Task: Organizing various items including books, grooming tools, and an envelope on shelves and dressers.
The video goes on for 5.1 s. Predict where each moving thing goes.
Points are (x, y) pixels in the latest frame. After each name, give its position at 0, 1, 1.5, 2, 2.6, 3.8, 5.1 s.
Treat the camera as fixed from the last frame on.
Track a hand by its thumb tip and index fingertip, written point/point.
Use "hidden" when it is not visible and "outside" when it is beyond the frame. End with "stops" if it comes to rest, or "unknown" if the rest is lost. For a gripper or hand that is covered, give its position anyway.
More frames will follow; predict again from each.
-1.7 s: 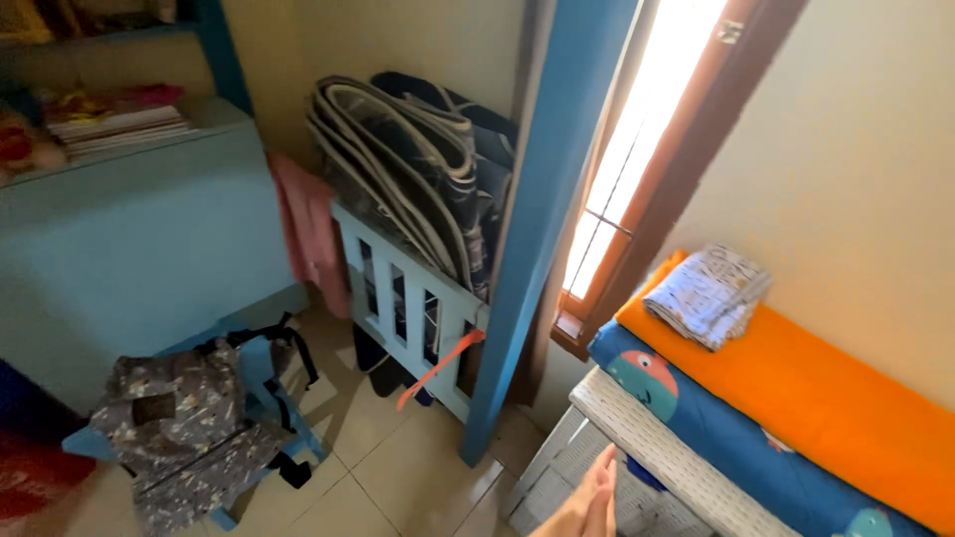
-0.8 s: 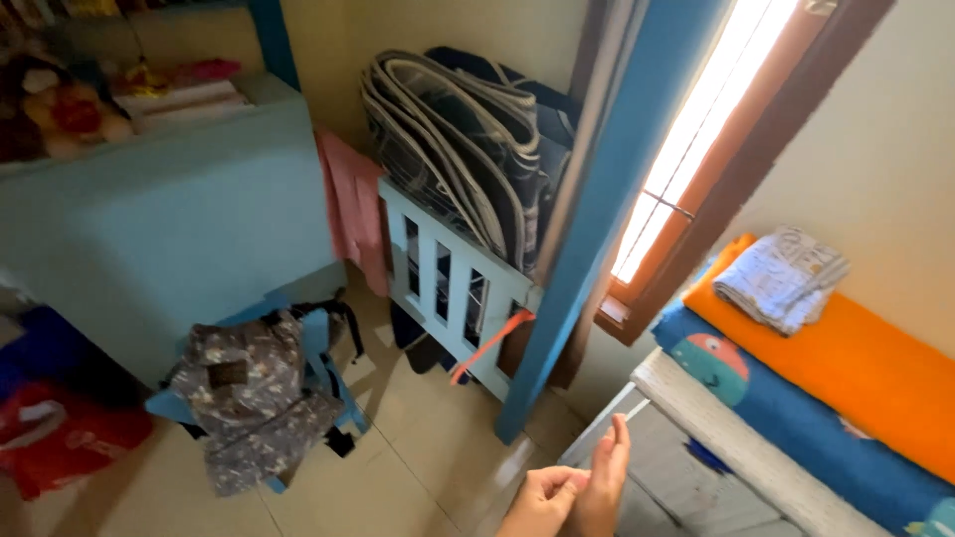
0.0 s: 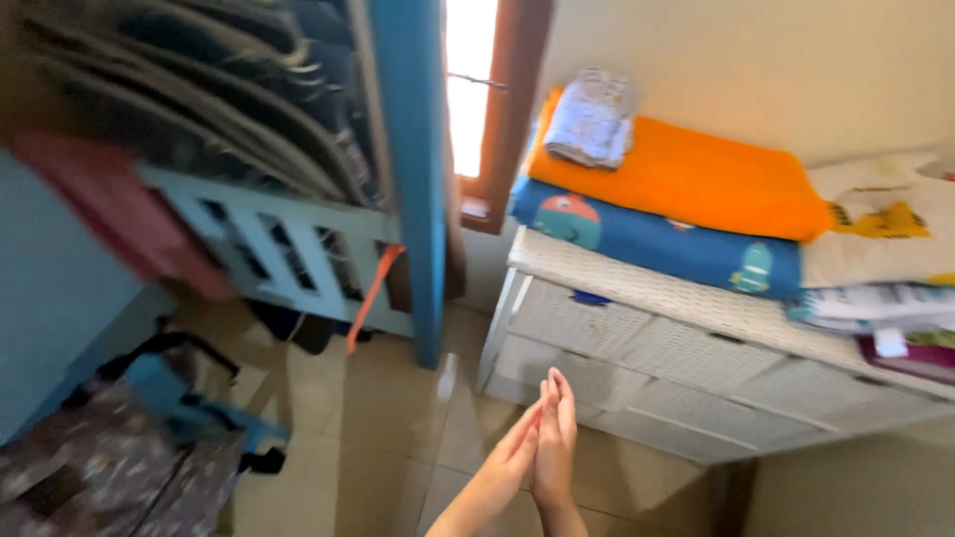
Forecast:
left hand: (535, 431)/(545, 403) (246, 437)/(220, 411) (164, 399)/(138, 404) (138, 414)/(129, 405) outside/(4, 415) outside outside
right hand: (558, 395)/(554, 372) (229, 438)/(228, 409) (115, 398)/(122, 385) (87, 409)/(84, 384) outside/(2, 406) outside outside

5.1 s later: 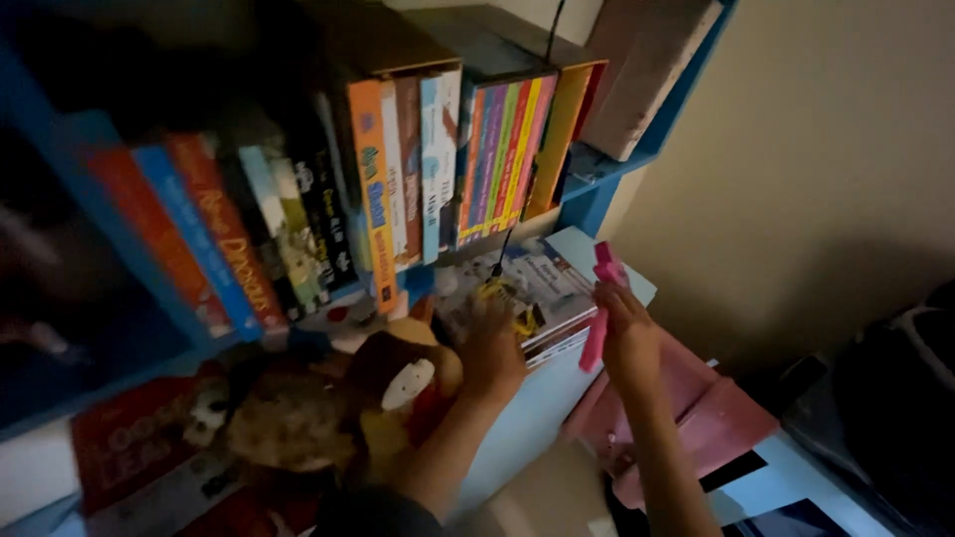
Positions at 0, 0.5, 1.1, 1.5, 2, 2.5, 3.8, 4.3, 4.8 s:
pink star wand: (604, 291) (588, 355) (405, 501) outside outside hidden outside outside outside
left hand: (512, 337)/(506, 303) (548, 444)/(546, 454) outside outside outside outside outside outside outside
right hand: (604, 307)/(597, 294) (556, 417)/(545, 389) outside outside outside outside outside outside outside

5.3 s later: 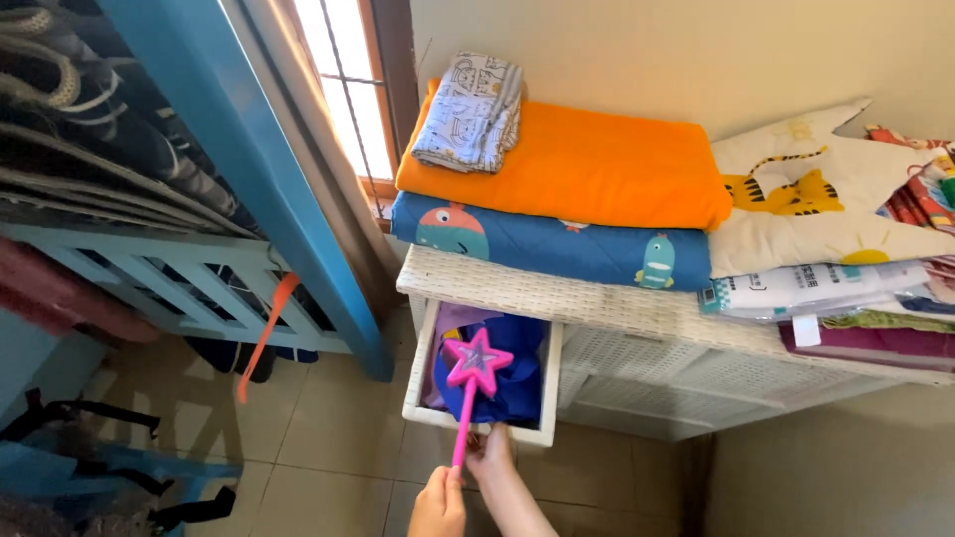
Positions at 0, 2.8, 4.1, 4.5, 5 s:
pink star wand: (475, 377) (450, 417) (469, 414) hidden hidden
white wicker drawer with blue fabric: (482, 400) (483, 364) stops
white wicker drawer with toys: (491, 390) (491, 390) (505, 433) (507, 394) (504, 372)
left hand: (454, 469)/(458, 480) (466, 468)/(469, 467) (486, 436)/(453, 445) (469, 370)/(466, 385) (463, 350)/(483, 354)
right hand: (496, 416)/(483, 414) (476, 465)/(464, 473) (517, 452)/(520, 451) (555, 399)/(529, 398) (572, 373)/(539, 356)

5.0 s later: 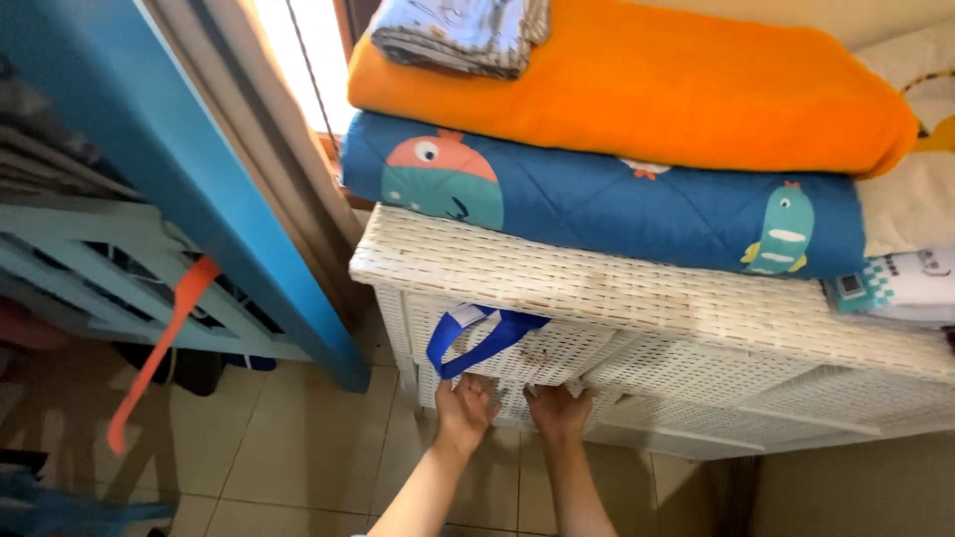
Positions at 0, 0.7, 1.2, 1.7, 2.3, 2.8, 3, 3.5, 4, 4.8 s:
white wicker drawer with toys: (507, 400) outside hidden hidden hidden hidden hidden hidden hidden hidden
left hand: (448, 372)/(475, 370) outside/(248, 517) unknown
right hand: (596, 387)/(548, 365) outside/(276, 498) outside unknown

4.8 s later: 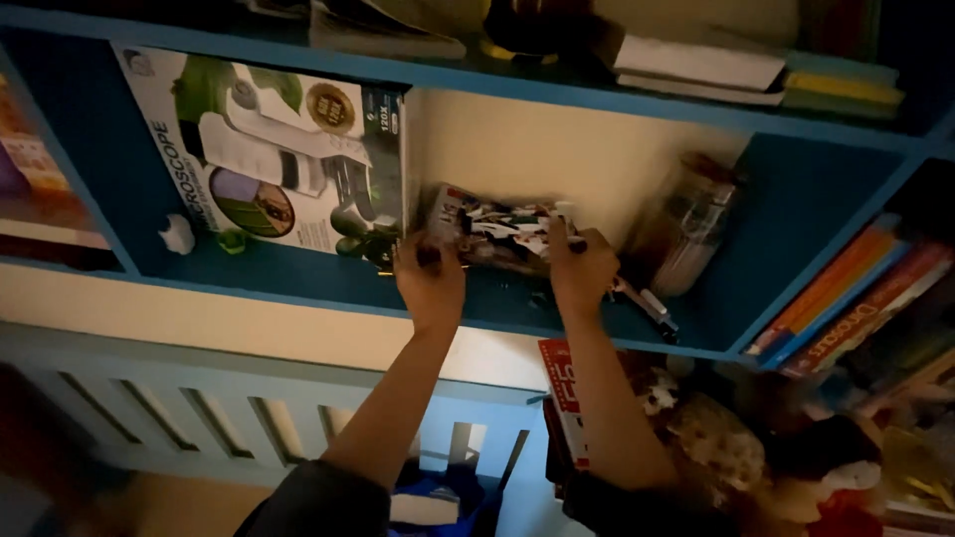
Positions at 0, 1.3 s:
left hand: (446, 244)/(424, 233) (404, 287)/(408, 275)
right hand: (554, 220)/(566, 241) (496, 270)/(510, 231)

